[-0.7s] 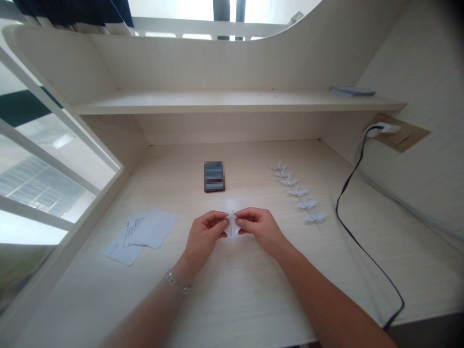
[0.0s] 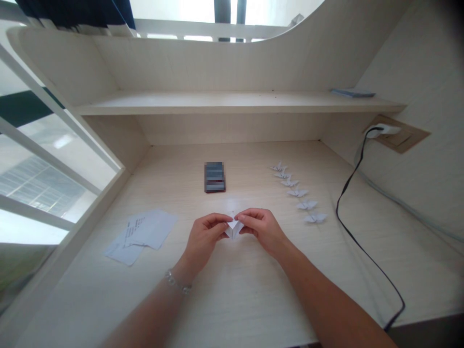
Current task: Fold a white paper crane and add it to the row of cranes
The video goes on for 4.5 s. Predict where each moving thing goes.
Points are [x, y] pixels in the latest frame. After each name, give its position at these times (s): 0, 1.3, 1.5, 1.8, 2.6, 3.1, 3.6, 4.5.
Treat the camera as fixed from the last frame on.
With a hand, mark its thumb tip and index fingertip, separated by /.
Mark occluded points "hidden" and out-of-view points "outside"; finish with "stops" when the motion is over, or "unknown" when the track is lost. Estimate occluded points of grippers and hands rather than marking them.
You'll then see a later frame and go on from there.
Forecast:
partly folded white paper crane: [234, 228] [235, 225] [235, 227] [231, 220] [234, 216] [235, 223] [238, 215] [231, 218]
left hand: [231, 224]/[233, 221] [235, 227]/[235, 233] [235, 228]/[234, 238] [231, 223]/[232, 230] [232, 222]/[233, 227] [230, 227]/[232, 233] [221, 217]/[223, 218] [230, 220]/[229, 215]
right hand: [239, 220]/[235, 220] [235, 220]/[235, 222] [235, 220]/[235, 223] [233, 223]/[240, 231] [237, 216]/[242, 226] [239, 217]/[239, 220] [242, 213]/[241, 214] [235, 222]/[232, 216]

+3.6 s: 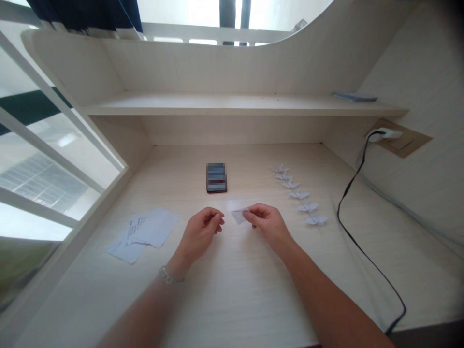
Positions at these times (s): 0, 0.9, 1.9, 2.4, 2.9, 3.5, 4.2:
partly folded white paper crane: [240, 216] [233, 218] [233, 217] [231, 219] [231, 230] stops
left hand: [223, 217]/[225, 218] [232, 220]/[231, 215] [227, 219]/[230, 211] [229, 222]/[229, 208] [233, 228]/[232, 222] stops
right hand: [244, 213]/[243, 214] [237, 222]/[234, 216] [241, 215]/[238, 207] [242, 215]/[237, 211] [238, 222]/[234, 220] stops

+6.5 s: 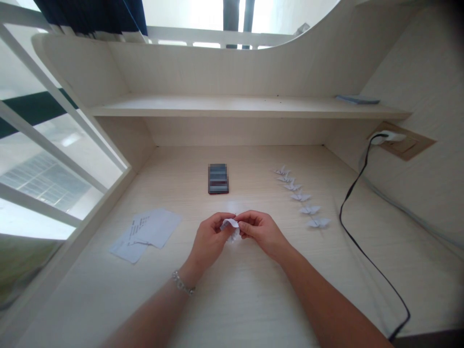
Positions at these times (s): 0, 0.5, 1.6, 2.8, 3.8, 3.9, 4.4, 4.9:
left hand: [235, 224]/[236, 218] [236, 227]/[239, 220] [240, 227]/[239, 216] [243, 237]/[239, 214] [240, 228]/[238, 213] stops

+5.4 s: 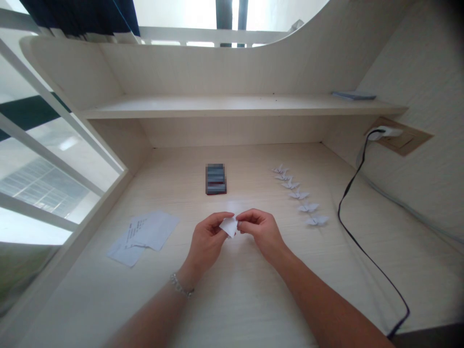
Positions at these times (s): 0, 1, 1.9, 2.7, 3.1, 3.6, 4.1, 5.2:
partly folded white paper crane: [229, 226] [231, 229] [235, 237] [234, 223] [237, 224] [235, 224] stops
left hand: [234, 227]/[234, 217] [234, 220]/[237, 226] [240, 230]/[240, 239] [227, 218]/[232, 216] [233, 223]/[236, 220] stops

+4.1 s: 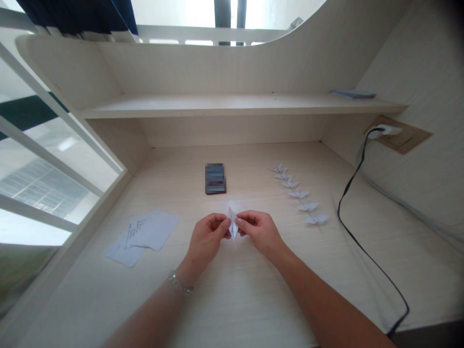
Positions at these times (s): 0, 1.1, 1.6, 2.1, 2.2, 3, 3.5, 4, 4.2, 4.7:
partly folded white paper crane: [233, 223] [233, 226] [236, 233] [237, 240] [237, 240] [237, 240] [236, 240] [236, 240] [234, 233] [234, 223]
left hand: [232, 222]/[232, 223] [233, 223]/[234, 223] [238, 227]/[238, 232] [240, 233]/[239, 237] [240, 233]/[239, 237] [241, 232]/[240, 237] [240, 232]/[239, 237] [240, 231]/[240, 237] [237, 226]/[237, 230] [234, 224]/[236, 223]

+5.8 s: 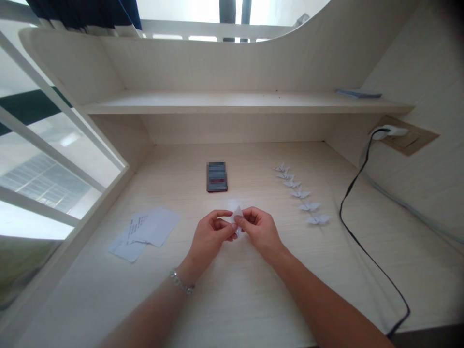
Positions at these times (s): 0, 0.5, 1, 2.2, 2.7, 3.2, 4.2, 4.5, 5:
partly folded white paper crane: [237, 217] [238, 218] [242, 217] [241, 216] [241, 216] [238, 217] [234, 225] stops
left hand: [238, 225]/[234, 216] [241, 226]/[236, 219] [248, 238]/[240, 227] [239, 227]/[239, 231] [242, 230]/[241, 234] [242, 227]/[243, 237] [232, 223]/[231, 220] [230, 224]/[231, 221] [232, 222]/[230, 215]
right hand: [236, 218]/[237, 219] [237, 216]/[238, 218] [243, 211]/[243, 213] [240, 213]/[242, 215] [241, 213]/[241, 215] [239, 215]/[239, 217] [238, 222]/[234, 217] [240, 219]/[234, 220] [237, 223]/[235, 216]

